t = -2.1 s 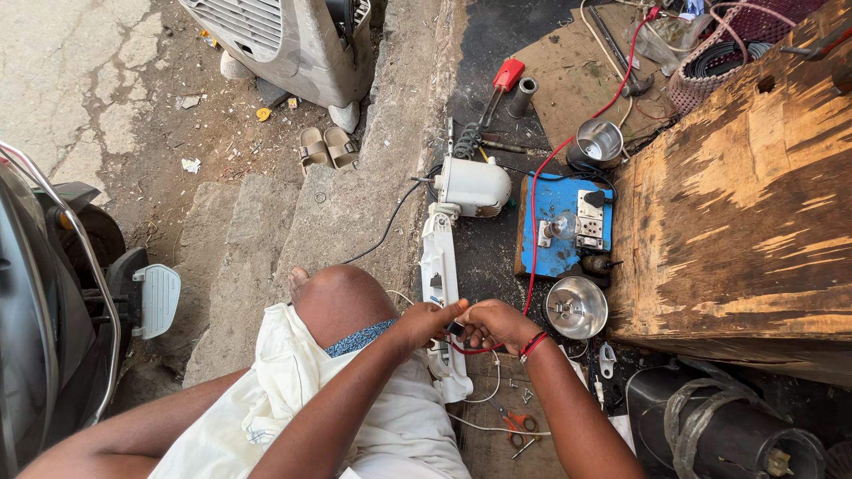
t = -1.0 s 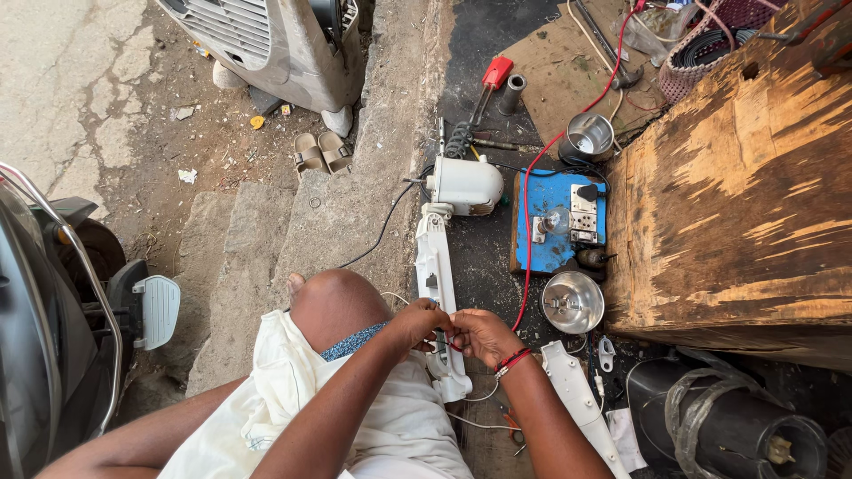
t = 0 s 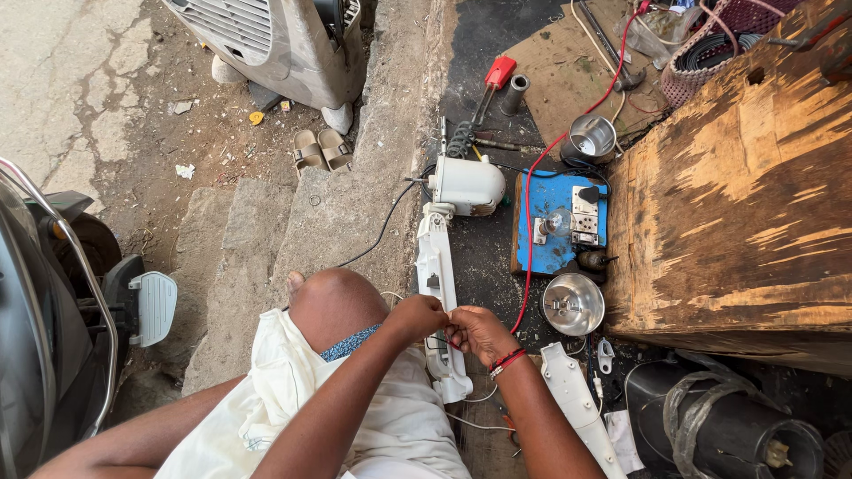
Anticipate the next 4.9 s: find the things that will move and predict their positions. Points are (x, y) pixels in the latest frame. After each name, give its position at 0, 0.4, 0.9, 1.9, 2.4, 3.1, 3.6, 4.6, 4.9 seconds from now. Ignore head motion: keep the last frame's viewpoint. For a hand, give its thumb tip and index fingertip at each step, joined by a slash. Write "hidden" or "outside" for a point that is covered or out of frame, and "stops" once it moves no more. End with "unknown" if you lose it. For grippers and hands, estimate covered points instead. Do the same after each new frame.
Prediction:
right hand: (441, 306)/(436, 313) (440, 307)/(433, 316) (437, 311)/(437, 314) (439, 311)/(439, 312) (440, 312)/(439, 315) (440, 312)/(443, 318) (447, 317)/(432, 321) (431, 332)/(420, 318) (432, 330)/(430, 321)

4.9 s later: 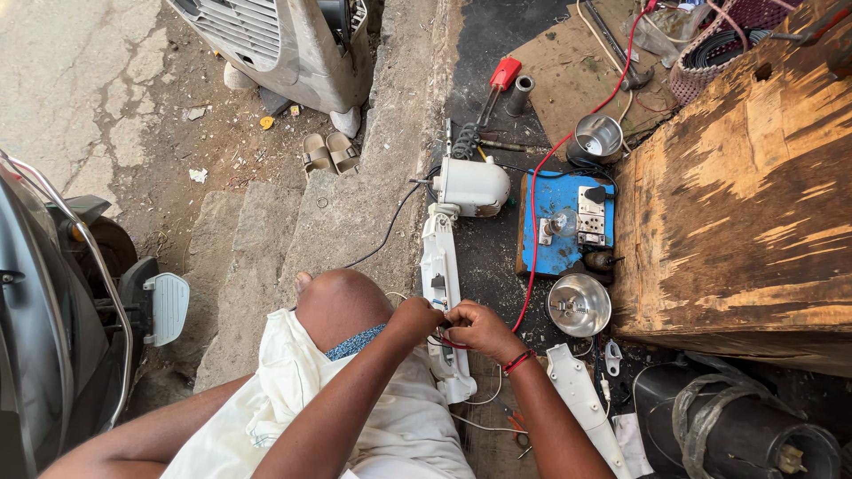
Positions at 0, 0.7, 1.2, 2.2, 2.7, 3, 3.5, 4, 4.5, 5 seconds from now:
left hand: (449, 310)/(441, 317) (449, 311)/(445, 323) (451, 323)/(448, 333) (456, 323)/(455, 329) (455, 326)/(453, 334) (457, 320)/(452, 323) (459, 312)/(461, 320) (465, 318)/(459, 320) (452, 318)/(453, 307) (462, 319)/(446, 316)
right hand: (436, 331)/(434, 322) (437, 319)/(441, 314) (444, 333)/(439, 331) (448, 332)/(442, 333) (444, 331)/(442, 333) (441, 326)/(440, 334) (455, 321)/(447, 335) (454, 318)/(449, 324) (444, 316)/(443, 323) (445, 308)/(445, 317)

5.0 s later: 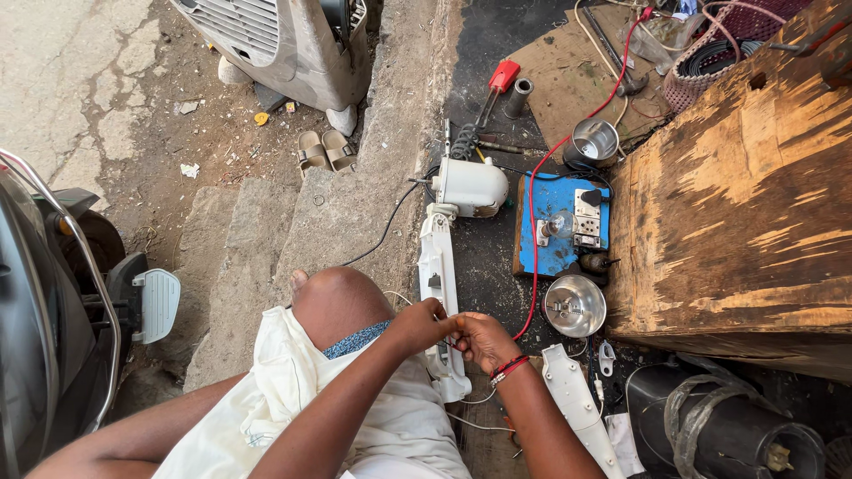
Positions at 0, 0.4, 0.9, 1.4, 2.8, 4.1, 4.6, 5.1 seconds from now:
right hand: (443, 308)/(442, 316) (442, 310)/(440, 314) (438, 312)/(439, 318) (439, 312)/(439, 317) (437, 330)/(427, 328) (440, 319)/(441, 322) (438, 322)/(444, 317) (435, 301)/(432, 307)

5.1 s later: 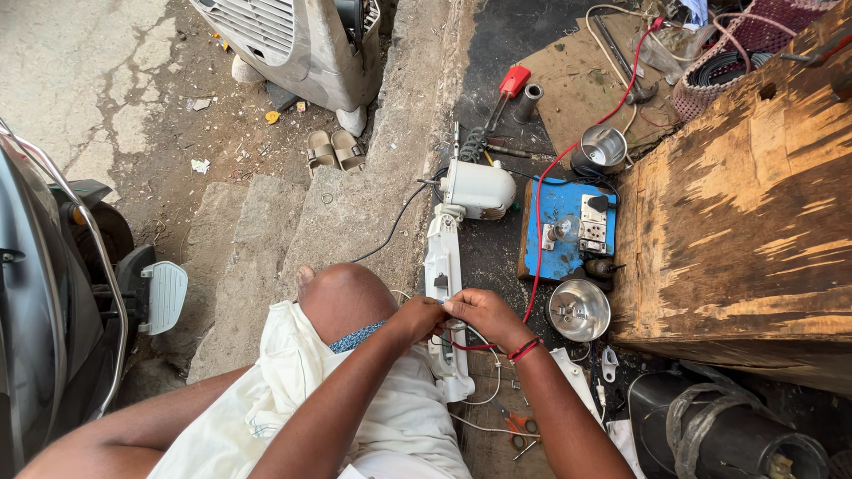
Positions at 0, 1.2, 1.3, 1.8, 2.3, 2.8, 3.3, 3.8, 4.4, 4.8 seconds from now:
left hand: (454, 309)/(459, 319) (449, 301)/(437, 306) (444, 300)/(431, 306) (441, 301)/(421, 307) (438, 310)/(432, 308) (439, 317)/(431, 311) (436, 314)/(428, 310) (437, 318)/(429, 314) (438, 323)/(431, 318) (438, 326)/(430, 321)
right hand: (440, 300)/(436, 307) (444, 320)/(438, 304) (441, 319)/(439, 306) (439, 318)/(438, 311) (438, 314)/(437, 306) (436, 317)/(432, 308) (435, 326)/(431, 323) (435, 324)/(434, 326) (438, 333)/(442, 327) (435, 342)/(444, 338)

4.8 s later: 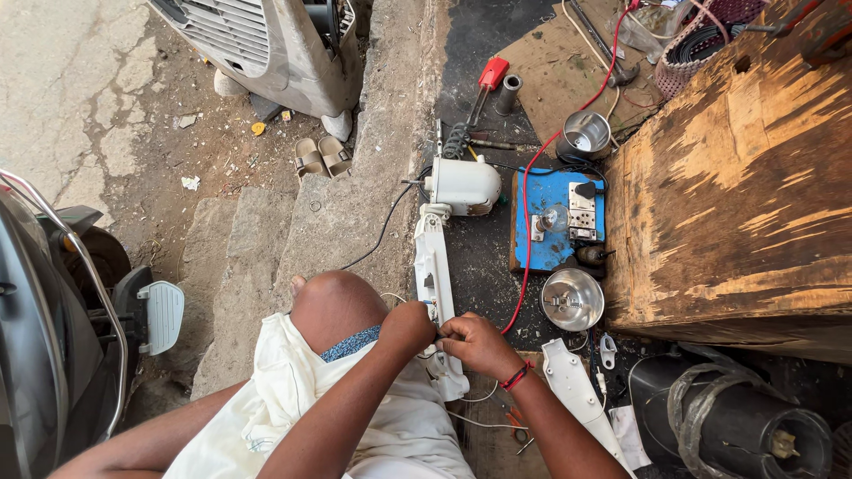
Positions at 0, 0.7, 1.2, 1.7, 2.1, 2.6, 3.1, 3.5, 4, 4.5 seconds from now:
black electrical tape roll: hidden (441, 333) (443, 327) hidden hidden hidden hidden (450, 332) (436, 320) (423, 334)
left hand: (433, 326)/(425, 321) (432, 320)/(425, 325) (443, 319)/(439, 332) (445, 325)/(439, 333) (440, 323)/(432, 321) (444, 321)/(440, 324) (445, 316)/(441, 320) (447, 311)/(445, 320) (457, 330)/(451, 326) (440, 317)/(446, 317)
right hand: (429, 343)/(439, 338) (437, 334)/(446, 340) (442, 326)/(429, 317) (437, 324)/(429, 326) (433, 321)/(434, 330) (437, 326)/(435, 328) (428, 315)/(428, 327) (434, 301)/(432, 322) (445, 306)/(431, 323) (438, 309)/(429, 298)

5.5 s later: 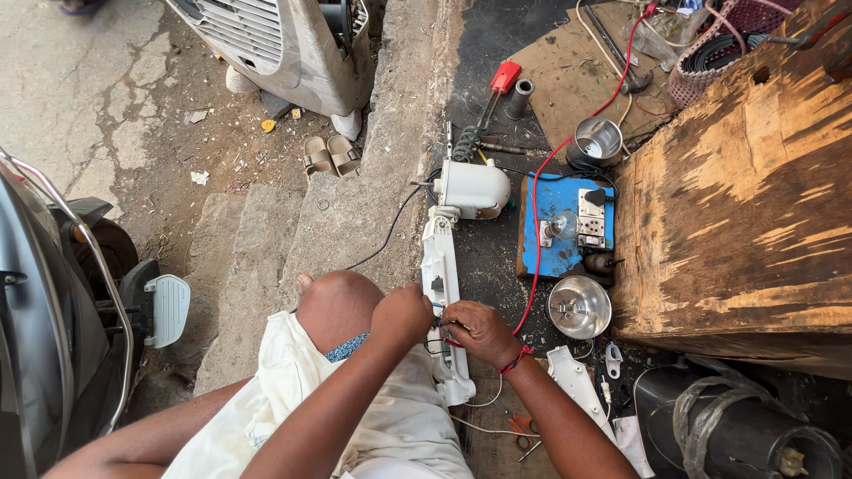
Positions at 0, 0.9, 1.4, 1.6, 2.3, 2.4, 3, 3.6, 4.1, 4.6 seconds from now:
black electrical tape roll: hidden hidden hidden hidden hidden hidden (458, 352) (457, 348) (451, 336) (447, 337)
left hand: (424, 294)/(419, 298) (442, 325)/(434, 326) (445, 322)/(437, 328) (447, 319)/(440, 329) (447, 325)/(439, 335) (448, 326)/(438, 334) (446, 334)/(438, 332) (447, 324)/(444, 322) (449, 319)/(453, 327) (455, 330)/(451, 327)
right hand: (439, 324)/(439, 318) (443, 314)/(439, 307) (435, 325)/(439, 331) (436, 323)/(446, 330) (441, 328)/(435, 326) (441, 329)/(435, 329) (441, 332)/(435, 340) (442, 324)/(439, 337) (458, 311)/(443, 328) (458, 324)/(437, 322)

